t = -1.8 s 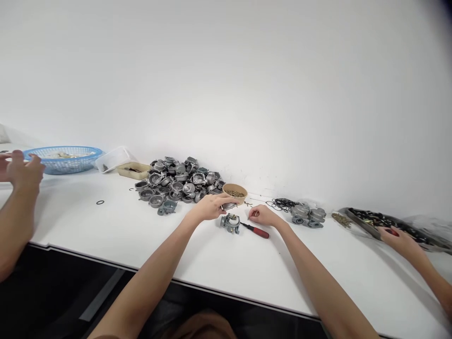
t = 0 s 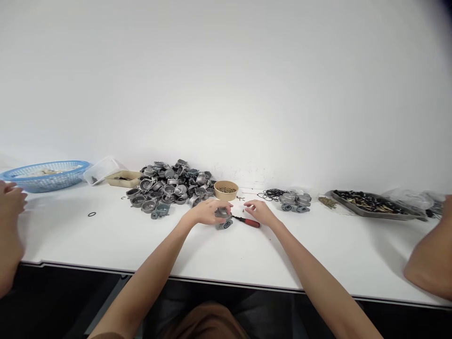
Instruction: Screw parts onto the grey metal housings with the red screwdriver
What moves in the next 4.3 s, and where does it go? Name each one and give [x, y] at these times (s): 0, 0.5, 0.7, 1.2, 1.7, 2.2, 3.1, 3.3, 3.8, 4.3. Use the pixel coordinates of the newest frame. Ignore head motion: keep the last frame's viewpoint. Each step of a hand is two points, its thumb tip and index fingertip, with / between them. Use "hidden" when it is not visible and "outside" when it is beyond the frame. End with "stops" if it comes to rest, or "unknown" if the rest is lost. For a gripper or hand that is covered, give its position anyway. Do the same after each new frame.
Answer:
small brass screw: hidden [247, 209] [257, 202] [233, 209] [233, 211] [228, 201] [234, 203] [233, 207] [232, 212] [232, 211]
small brass screw: hidden hidden hidden hidden hidden [226, 199] [219, 203] [217, 209] stops
left hand: [224, 220]/[229, 216] [223, 211]/[229, 210] [219, 200]/[226, 198] [216, 198]/[222, 199] [216, 199]/[222, 200] [227, 203]/[230, 199] [218, 204]/[220, 204] [216, 209]/[218, 210] stops
right hand: [246, 208]/[243, 206] [252, 210]/[249, 212] [258, 204]/[256, 204] [235, 211]/[231, 212] [234, 214]/[232, 216] [229, 201]/[231, 200] [234, 202]/[234, 202] [236, 206]/[235, 209] [234, 212]/[240, 214] [234, 211]/[241, 213]

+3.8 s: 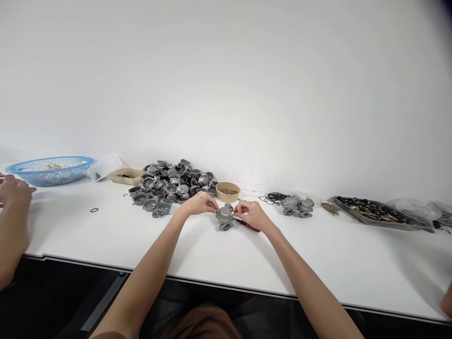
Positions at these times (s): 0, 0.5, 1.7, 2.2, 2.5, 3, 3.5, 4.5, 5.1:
red-handled screwdriver: [248, 225] [248, 225] [248, 225] [247, 224] [252, 192] [235, 184] [232, 189] [228, 193] [227, 195]
left hand: [216, 211]/[219, 212] [217, 212]/[218, 212] [216, 221]/[225, 205] [228, 229]/[237, 206] [230, 226]/[234, 206] stops
right hand: [234, 214]/[241, 216] [234, 213]/[242, 216] [232, 214]/[233, 214] [250, 230]/[242, 221] [252, 194]/[252, 189] [238, 174]/[236, 166] [234, 180]/[231, 173] [228, 184]/[224, 175] [226, 185]/[221, 178]

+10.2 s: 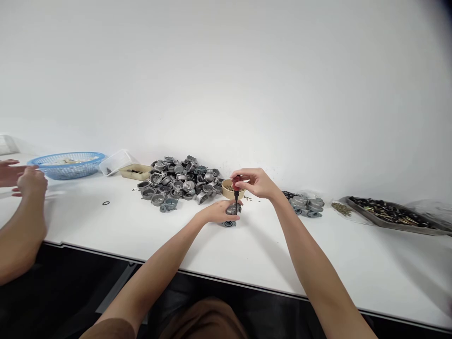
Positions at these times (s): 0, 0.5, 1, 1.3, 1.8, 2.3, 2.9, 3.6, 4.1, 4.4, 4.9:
right hand: [237, 184]/[231, 180] [235, 183]/[229, 180] [237, 180]/[230, 171] [235, 182]/[228, 174] [236, 182]/[229, 175] [234, 183]/[230, 175] [238, 183]/[229, 171] stops

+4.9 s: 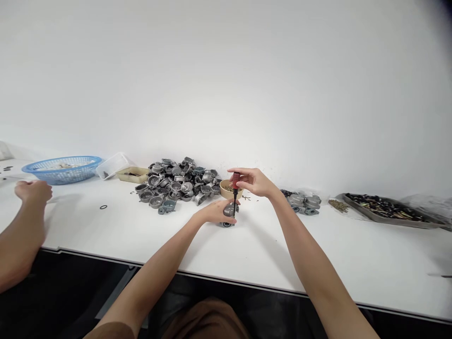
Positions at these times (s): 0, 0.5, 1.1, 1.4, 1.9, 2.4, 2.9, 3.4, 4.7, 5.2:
right hand: [236, 183]/[227, 172] [235, 186]/[227, 173] [233, 181]/[227, 166] [229, 187]/[222, 172] [227, 189]/[220, 174] [230, 187]/[224, 172] [230, 186]/[224, 171] [229, 186]/[223, 171] [228, 189]/[223, 176] [230, 186]/[221, 173]

